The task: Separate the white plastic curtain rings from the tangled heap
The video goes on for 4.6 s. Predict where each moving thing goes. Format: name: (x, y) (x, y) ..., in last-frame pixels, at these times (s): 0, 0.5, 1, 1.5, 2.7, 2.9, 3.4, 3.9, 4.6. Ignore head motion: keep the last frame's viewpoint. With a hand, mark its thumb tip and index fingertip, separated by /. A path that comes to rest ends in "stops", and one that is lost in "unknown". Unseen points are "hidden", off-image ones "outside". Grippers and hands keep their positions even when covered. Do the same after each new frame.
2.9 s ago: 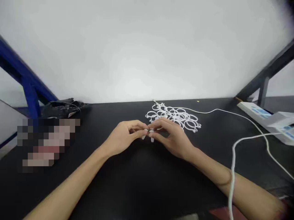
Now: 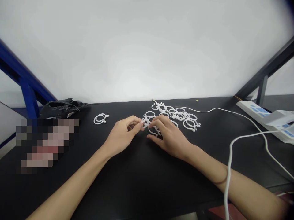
white plastic curtain ring: (143, 124) (138, 126) (138, 129) (141, 136) (106, 113) stops
white plastic curtain ring: hidden hidden hidden hidden (149, 126) (146, 127) (143, 126) (133, 124) (142, 123)
white plastic curtain ring: hidden hidden hidden hidden hidden hidden (147, 131) (134, 133) (126, 141)
left hand: (144, 123)/(144, 126) (140, 122)/(140, 128) (139, 121)/(139, 130) (144, 126)/(145, 131) (130, 120)/(130, 111) (148, 134)/(147, 123) (142, 122)/(140, 124) (137, 119)/(136, 122) (140, 115)/(138, 123)
right hand: (150, 135)/(148, 128) (152, 131)/(151, 129) (154, 126)/(156, 128) (151, 134)/(145, 129) (154, 130)/(150, 130) (153, 131)/(148, 130) (148, 137)/(147, 125) (151, 133)/(147, 128) (149, 130)/(148, 127)

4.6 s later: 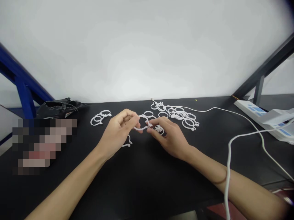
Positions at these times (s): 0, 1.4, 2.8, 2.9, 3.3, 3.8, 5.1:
white plastic curtain ring: (142, 123) (129, 118) (110, 114) stops
white plastic curtain ring: (126, 141) (126, 141) (142, 130) (142, 130) (127, 125) (103, 120) (99, 122)
left hand: (140, 115)/(138, 122) (134, 120)/(132, 113) (145, 134)/(145, 123) (145, 135)/(145, 124) (130, 130)/(129, 119) (104, 123)/(106, 114) (136, 130)/(136, 119)
right hand: (149, 130)/(148, 126) (148, 132)/(144, 119) (150, 128)/(146, 128) (151, 128)/(146, 128) (147, 134)/(143, 120) (150, 130)/(146, 124) (151, 131)/(149, 131)

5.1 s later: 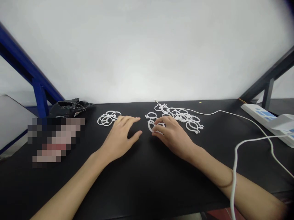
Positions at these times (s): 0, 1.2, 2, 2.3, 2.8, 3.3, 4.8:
white plastic curtain ring: (152, 126) (141, 130) (117, 121) (113, 122) stops
white plastic curtain ring: hidden hidden (154, 122) (154, 124) (147, 129) (143, 127) (121, 121)
left hand: (140, 131)/(140, 120) (143, 133)/(143, 123) (121, 122)/(123, 112) (140, 131)/(144, 124) (146, 132)/(147, 127) (147, 134)/(143, 136) (124, 123)/(122, 114)
right hand: (155, 132)/(153, 132) (151, 133)/(147, 126) (152, 129)/(154, 121) (155, 128)/(156, 128) (151, 130)/(151, 131) (150, 133)/(147, 124) (155, 128)/(155, 123)

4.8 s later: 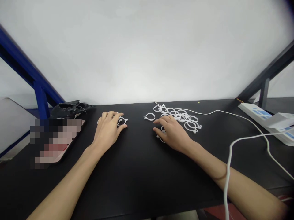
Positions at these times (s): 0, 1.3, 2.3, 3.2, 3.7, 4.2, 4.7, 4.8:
white plastic curtain ring: (150, 117) (146, 127) (127, 117) (126, 119) stops
white plastic curtain ring: hidden hidden hidden (167, 136) (164, 135) (156, 133) (153, 134) (152, 134)
left hand: (125, 124)/(123, 115) (148, 133)/(147, 122) (131, 118)/(126, 112) (130, 119)/(124, 113) (139, 121)/(135, 113) (160, 138)/(158, 125) (159, 141)/(154, 117) (158, 140)/(155, 121)
right hand: (155, 128)/(154, 123) (150, 133)/(147, 129) (154, 130)/(151, 121) (171, 124)/(168, 121) (164, 130)/(163, 131) (155, 129)/(155, 130) (155, 133)/(152, 131) (156, 129)/(155, 131)

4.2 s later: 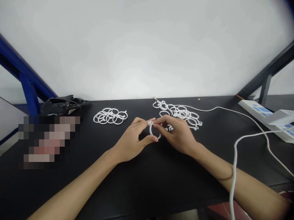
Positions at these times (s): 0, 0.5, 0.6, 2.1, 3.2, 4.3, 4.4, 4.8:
white plastic curtain ring: (155, 130) (151, 132) (151, 131) (127, 111) hidden (122, 111) stops
white plastic curtain ring: (164, 114) (164, 114) (164, 114) (164, 114) (165, 114) (153, 128) (153, 127) (151, 127)
left hand: (160, 136)/(158, 122) (158, 139)/(153, 113) (157, 137)/(154, 117) (125, 103)/(125, 104) (138, 122)/(141, 119) (153, 132)/(150, 130) (153, 131)/(152, 121) (153, 132)/(151, 122)
right hand: (155, 126)/(154, 127) (155, 130)/(151, 129) (156, 127)/(154, 129) (168, 116)/(168, 116) (174, 118)/(166, 116) (158, 126)/(152, 123) (158, 125)/(153, 124) (157, 125)/(151, 118)

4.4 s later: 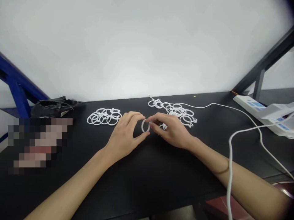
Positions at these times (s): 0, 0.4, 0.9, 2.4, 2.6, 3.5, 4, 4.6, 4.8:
white plastic curtain ring: (146, 126) (143, 126) (138, 122) (112, 103) (113, 107) stops
white plastic curtain ring: hidden hidden hidden (159, 124) (159, 124) (160, 125) (153, 131) (143, 125) (142, 126)
left hand: (147, 130)/(145, 120) (147, 130)/(145, 121) (145, 122)/(141, 119) (115, 106)/(116, 102) (114, 105)/(118, 106) (109, 103)/(112, 105) (152, 139)/(151, 119) (146, 130)/(143, 118) (146, 131)/(142, 123)
right hand: (151, 124)/(146, 123) (150, 124)/(145, 117) (145, 136)/(143, 120) (154, 120)/(152, 116) (156, 118)/(154, 115) (162, 120)/(164, 123) (151, 125)/(149, 126) (150, 122)/(148, 120) (149, 125)/(146, 123)

